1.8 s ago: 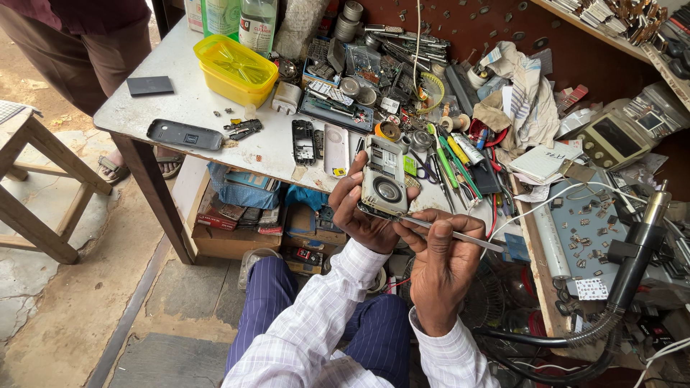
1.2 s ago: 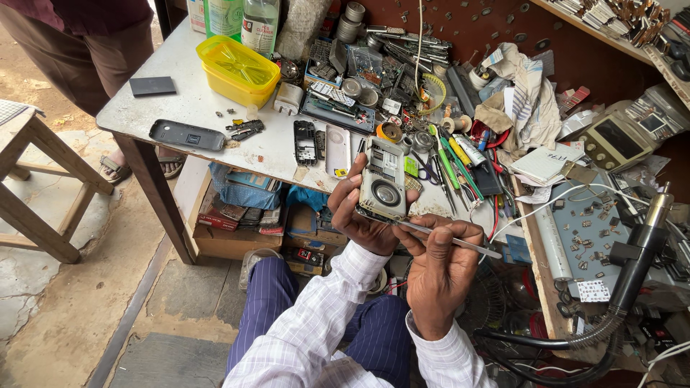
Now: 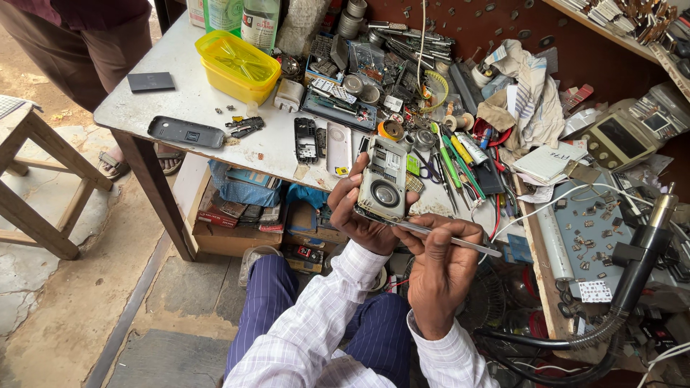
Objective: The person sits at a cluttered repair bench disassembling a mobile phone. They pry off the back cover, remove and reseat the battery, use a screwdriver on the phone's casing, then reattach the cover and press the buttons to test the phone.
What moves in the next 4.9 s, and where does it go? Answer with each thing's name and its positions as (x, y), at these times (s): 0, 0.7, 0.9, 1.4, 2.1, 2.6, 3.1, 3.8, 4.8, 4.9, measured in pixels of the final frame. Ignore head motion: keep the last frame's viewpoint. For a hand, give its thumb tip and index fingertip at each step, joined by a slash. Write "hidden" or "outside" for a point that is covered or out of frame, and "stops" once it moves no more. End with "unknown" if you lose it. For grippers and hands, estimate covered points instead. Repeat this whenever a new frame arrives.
silver phone with round speaker: (384, 180) (395, 204) (404, 209) (400, 213) (403, 199) (389, 181) (376, 189) (351, 233) (327, 268) (327, 273)
metal tweezers: (450, 239) (432, 200) (443, 202) hidden hidden hidden hidden hidden (465, 198) (462, 195)
left hand: (420, 194)/(357, 192) (430, 216)/(376, 192) (435, 221)/(383, 196) (439, 229)/(379, 194) (424, 204)/(390, 175) (381, 175)/(357, 150) (360, 175)/(341, 151) (344, 222)/(343, 197) (330, 257)/(323, 225) (328, 259)/(323, 229)
right hand: (441, 231)/(440, 225) (430, 233)/(398, 181) (430, 232)/(392, 187) (416, 237)/(380, 202) (414, 217)/(394, 179) (419, 211)/(426, 185) (406, 213)/(405, 193) (379, 254)/(386, 230) (447, 201)/(454, 176) (457, 185)/(458, 163)

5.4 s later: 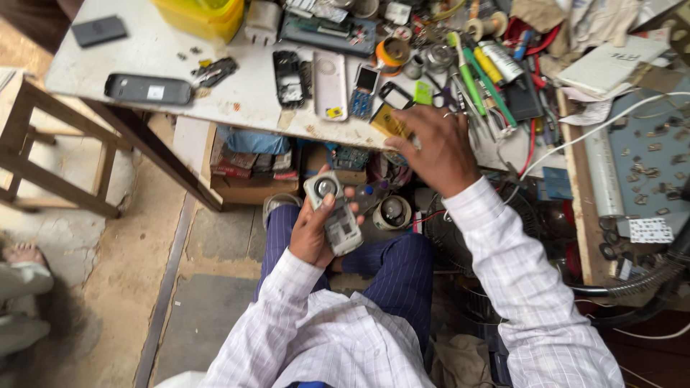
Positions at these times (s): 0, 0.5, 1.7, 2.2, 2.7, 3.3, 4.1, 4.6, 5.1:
silver phone with round speaker: (333, 213) (333, 205) (348, 221) (335, 225) (331, 217) (317, 212) (322, 213) stops
gold phone battery: (391, 123) (419, 124) (404, 194) (393, 127) stops
small thin metal tool: hidden hidden hidden hidden hidden (371, 209) (351, 227) (355, 219) (354, 227)
left hand: (329, 198)/(325, 167) (326, 192)/(329, 155) (340, 211)/(346, 174) (324, 213)/(321, 179) (307, 204)/(315, 168) (303, 213)/(292, 172) (333, 228)/(305, 182) (336, 230)/(309, 182) (331, 225)/(304, 177)
right hand: (391, 141)/(400, 113) (426, 136)/(429, 125) (414, 209)/(423, 173) (389, 127)/(399, 109) (435, 83)/(441, 67) (385, 209)/(379, 200) (370, 232)/(357, 224) (378, 232)/(365, 232) (368, 231)/(364, 223)

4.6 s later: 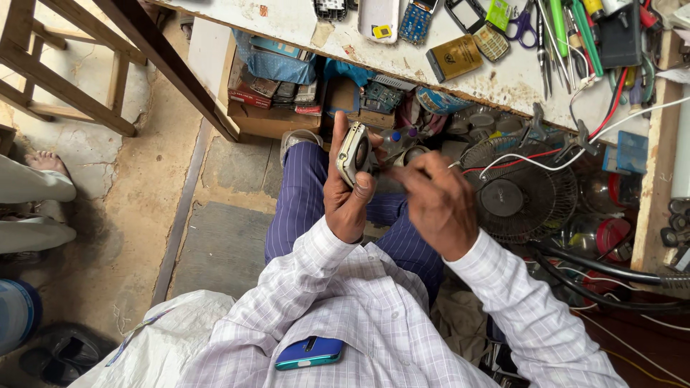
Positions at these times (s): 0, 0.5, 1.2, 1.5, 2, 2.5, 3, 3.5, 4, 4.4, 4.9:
silver phone with round speaker: (356, 156) (354, 156) (335, 154) (349, 158) (363, 169) (376, 185) (377, 178) (374, 169) (351, 162) (340, 163) (340, 157)
gold phone battery: (454, 58) (454, 58) (454, 58) (454, 58) (445, 75) (382, 176) (379, 181) (387, 185) (445, 60) stops
yellow SIM card: (382, 31) (382, 31) (382, 31) (382, 31) (382, 31) (382, 31) (382, 31) (382, 31) (382, 31) (379, 32) outside
left hand: (366, 176)/(339, 118) (360, 170)/(335, 111) (321, 149)/(312, 102) (324, 138)/(334, 101) (342, 137)/(374, 110) (361, 146)/(394, 152) (360, 144)/(390, 127) (355, 135)/(381, 112) (327, 129)/(352, 101) (315, 132)/(340, 101) (312, 127)/(336, 94)
right hand: (409, 184)/(395, 182) (398, 182)/(396, 171) (531, 59)/(531, 57) (477, 65)/(492, 18) (461, 82)/(429, 61) (398, 184)/(361, 199) (395, 196)/(381, 169) (385, 190)/(385, 160) (439, 43)/(444, 17) (380, 39)/(381, 22) outside

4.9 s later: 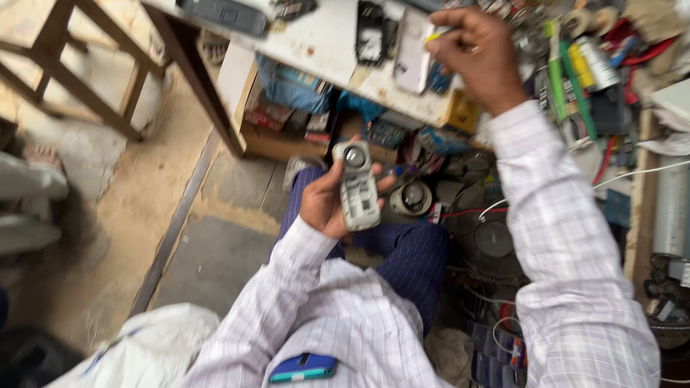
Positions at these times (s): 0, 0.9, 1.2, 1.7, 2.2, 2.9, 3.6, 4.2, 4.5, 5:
silver phone with round speaker: (358, 185) (370, 188) (376, 190) (375, 189) (376, 192) (377, 188) (376, 190) (383, 196) (388, 198) (391, 202)
yellow SIM card: (433, 37) (381, 206) (388, 204) (386, 204) (386, 206) (390, 205) (391, 208) (392, 211) (398, 214) hidden
left hand: (336, 156)/(360, 129) (353, 159)/(371, 133) (359, 163)/(376, 137) (359, 163)/(372, 135) (360, 166)/(369, 136) (357, 164)/(367, 135) (356, 168)/(363, 138) (367, 174)/(376, 141) (373, 176)/(381, 144) (378, 180)/(384, 148)
right hand: (422, 35)/(425, 14) (387, 215)/(383, 197) (391, 214)/(386, 199) (390, 211)/(383, 195) (387, 202)/(382, 192) (391, 235)/(389, 198) (392, 239)/(382, 192) (407, 221)/(419, 193) (402, 224)/(409, 186) (399, 218)/(404, 190)

